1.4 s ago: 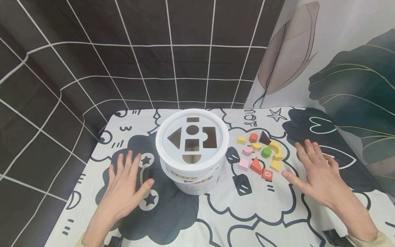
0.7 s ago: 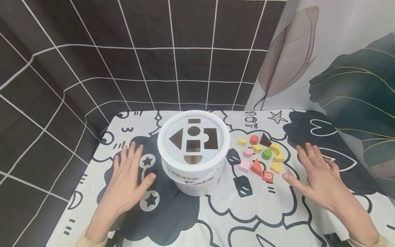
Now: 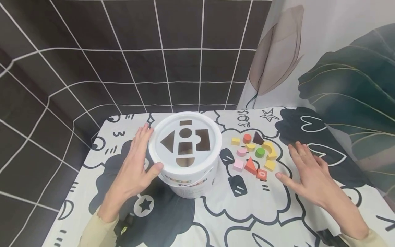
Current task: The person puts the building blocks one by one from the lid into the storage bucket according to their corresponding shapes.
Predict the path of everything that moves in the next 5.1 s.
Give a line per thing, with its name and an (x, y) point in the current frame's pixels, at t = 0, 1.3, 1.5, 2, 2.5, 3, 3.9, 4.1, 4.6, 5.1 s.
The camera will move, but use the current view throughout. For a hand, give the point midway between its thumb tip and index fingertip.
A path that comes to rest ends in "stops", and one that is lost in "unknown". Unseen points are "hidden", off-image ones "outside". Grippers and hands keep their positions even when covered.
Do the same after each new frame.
yellow cube block: (270, 165) (270, 165) (270, 165) (270, 165) (270, 165) (270, 166) (276, 165) (276, 162) (271, 155) (262, 147)
right hand: (288, 161) (287, 157) (285, 162) (280, 169) (278, 169) (277, 170) (284, 168) (284, 165) (280, 158) (271, 150)

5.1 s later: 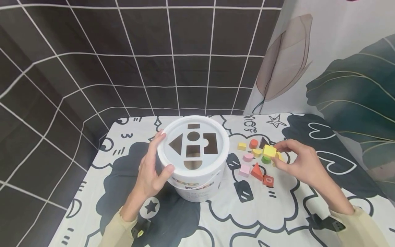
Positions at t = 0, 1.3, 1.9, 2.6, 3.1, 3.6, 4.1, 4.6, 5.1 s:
yellow cube block: (269, 152) (229, 143) (208, 144) (194, 147) (193, 149) hidden hidden hidden hidden
right hand: (279, 155) (238, 145) (216, 146) (201, 150) (200, 152) (230, 133) (279, 135) (290, 148) (290, 156)

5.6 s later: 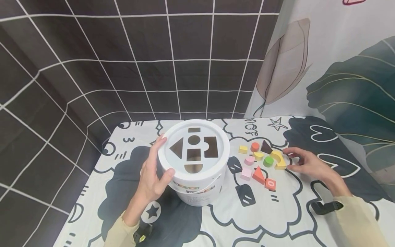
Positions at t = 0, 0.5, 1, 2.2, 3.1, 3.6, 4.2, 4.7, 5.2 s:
yellow arch block: (279, 160) (279, 159) (278, 159) (278, 149) (270, 142) (264, 139) (255, 136) (243, 136) (229, 137)
right hand: (287, 161) (285, 161) (282, 160) (284, 150) (276, 143) (270, 140) (260, 137) (250, 137) (236, 138)

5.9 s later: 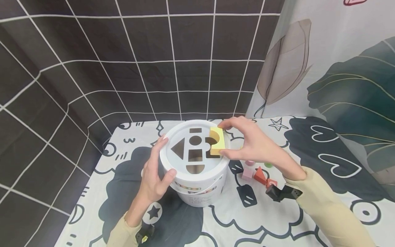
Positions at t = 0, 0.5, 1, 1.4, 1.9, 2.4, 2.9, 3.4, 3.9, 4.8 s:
right hand: (223, 142) (219, 143) (223, 142) (252, 132) (274, 141) (282, 150) (283, 153) (284, 156) (282, 159) (277, 163)

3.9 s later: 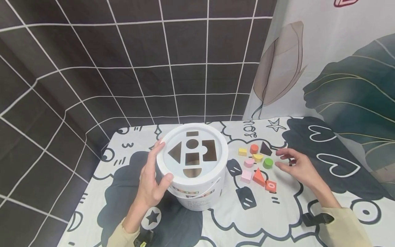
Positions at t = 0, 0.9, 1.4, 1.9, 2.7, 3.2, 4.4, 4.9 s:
green cylinder block: (268, 163) (268, 163) (268, 163) (268, 163) (271, 161) (271, 157) (260, 143) (254, 138)
right hand: (280, 160) (275, 164) (273, 164) (273, 164) (277, 162) (277, 158) (266, 143) (260, 138)

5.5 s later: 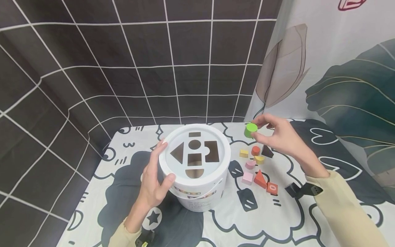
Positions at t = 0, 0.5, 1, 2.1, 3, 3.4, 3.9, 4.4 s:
green cylinder block: (251, 130) (241, 127) (229, 124) (208, 127) (197, 135) (195, 137) (195, 158) hidden
right hand: (256, 131) (245, 126) (233, 123) (212, 127) (201, 134) (199, 137) (201, 133) (232, 124)

